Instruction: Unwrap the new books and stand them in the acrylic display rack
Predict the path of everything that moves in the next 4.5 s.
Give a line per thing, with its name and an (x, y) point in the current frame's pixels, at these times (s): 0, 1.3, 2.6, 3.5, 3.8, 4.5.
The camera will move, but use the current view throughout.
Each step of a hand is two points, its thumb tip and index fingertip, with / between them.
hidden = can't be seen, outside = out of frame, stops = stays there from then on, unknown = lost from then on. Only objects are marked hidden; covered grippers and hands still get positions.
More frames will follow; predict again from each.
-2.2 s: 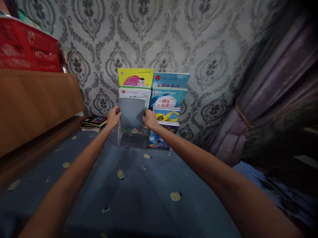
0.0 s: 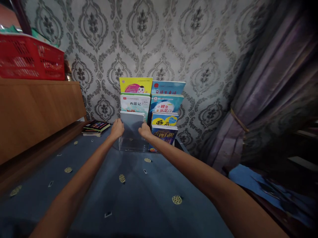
left hand: (121, 124)/(122, 123) (121, 119)/(122, 121) (121, 120)/(122, 121) (121, 122)/(121, 123) (121, 123)/(121, 123) (113, 140)/(113, 138)
right hand: (140, 129)/(141, 125) (139, 129)/(141, 124) (138, 130)/(142, 125) (137, 132)/(142, 125) (137, 134)/(142, 126) (128, 170)/(126, 158)

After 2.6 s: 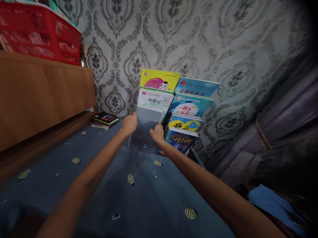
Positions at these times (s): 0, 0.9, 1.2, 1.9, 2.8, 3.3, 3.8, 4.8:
red and black folk culture book: (105, 118) (105, 118) (105, 118) (105, 118) (109, 116) (105, 120) (105, 120) (104, 139)
left hand: (135, 116)/(135, 117) (135, 119)/(134, 119) (134, 120)/(134, 120) (123, 136)/(123, 134) (115, 122)/(111, 120) (106, 126)/(106, 123) (106, 124)/(106, 122) (102, 135)/(100, 133)
right hand: (151, 129)/(156, 125) (151, 132)/(156, 124) (151, 133)/(156, 126) (138, 171)/(135, 157) (138, 179)/(133, 169) (138, 179)/(133, 172) (138, 179)/(132, 173) (136, 178)/(130, 175)

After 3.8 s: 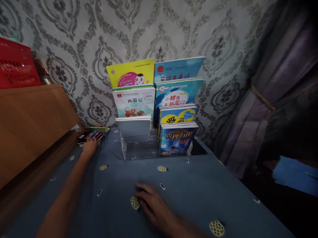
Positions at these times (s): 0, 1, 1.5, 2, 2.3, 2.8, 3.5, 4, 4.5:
red and black folk culture book: (91, 138) (94, 161) (96, 162) (99, 170) (103, 176) (111, 189) (146, 215) (186, 211) (198, 209)
left hand: (94, 142)/(94, 139) (91, 157)/(89, 154) (93, 153)/(89, 152) (95, 159)/(91, 156) (98, 164)/(93, 161) (105, 173)/(100, 166) (140, 188)/(136, 174) (175, 184)/(168, 169) (165, 174)/(170, 168)
right hand: (142, 202)/(134, 196) (139, 202)/(132, 200) (139, 203)/(132, 199) (139, 203)/(133, 200) (143, 199)/(137, 193) (181, 188)/(180, 173) (200, 186)/(197, 173) (205, 184)/(197, 174) (205, 184)/(195, 173)

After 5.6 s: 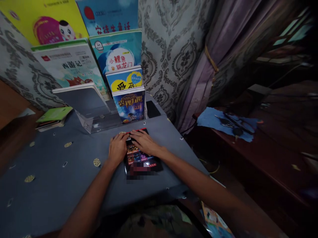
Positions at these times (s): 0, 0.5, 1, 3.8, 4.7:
red and black folk culture book: (142, 152) (142, 153) (141, 153) (142, 150) (140, 144)
left hand: (124, 140)/(130, 135) (126, 139)/(131, 136) (137, 138)/(141, 133) (157, 169)/(159, 152) (155, 162)/(158, 152)
right hand: (132, 141)/(127, 136) (142, 135)/(138, 134) unknown

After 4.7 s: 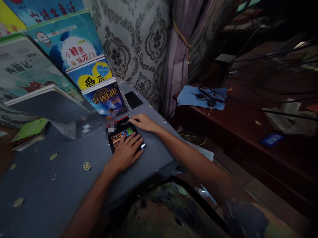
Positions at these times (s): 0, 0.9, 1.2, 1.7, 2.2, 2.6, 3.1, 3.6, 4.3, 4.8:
red and black folk culture book: (126, 138) (125, 140) (126, 141) (124, 140) (124, 143) (124, 146) (120, 144) stops
left hand: (143, 151)/(145, 141) (126, 147)/(129, 141) (117, 148)/(118, 141) (114, 148)/(114, 141) (118, 152)/(116, 146) (130, 162)/(128, 156) (129, 155)/(129, 145) (129, 154)/(130, 144) (128, 155)/(129, 145) (130, 153)/(130, 144)
right hand: (129, 120)/(133, 126) (132, 133)/(126, 130) (132, 136)/(127, 135) (132, 141)/(126, 136) (129, 146)/(122, 140) (126, 129)/(127, 125) (128, 134)/(124, 129) (130, 136)/(127, 128) (135, 144)/(133, 141) (134, 136)/(129, 136)

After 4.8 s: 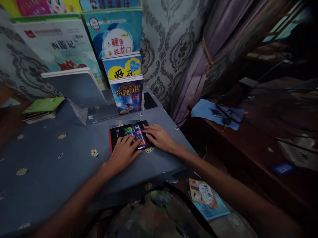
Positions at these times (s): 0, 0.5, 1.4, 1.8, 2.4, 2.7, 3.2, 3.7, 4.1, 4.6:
left hand: (141, 149)/(141, 141) (153, 148)/(159, 143) (148, 137)/(145, 126) (137, 138)/(132, 127) (134, 156)/(134, 143) (121, 147)/(123, 147) (115, 129)/(119, 136) (116, 126)/(119, 125) (116, 127)/(120, 123) (117, 127)/(121, 122)
right hand: (146, 134)/(141, 133) (150, 123)/(141, 121) (147, 125)/(140, 122) (145, 127)/(140, 124) (143, 133)/(141, 127) (151, 121)/(145, 128) (139, 127)/(137, 127) (134, 129)/(132, 129) (120, 131)/(116, 126) (124, 130)/(121, 124)

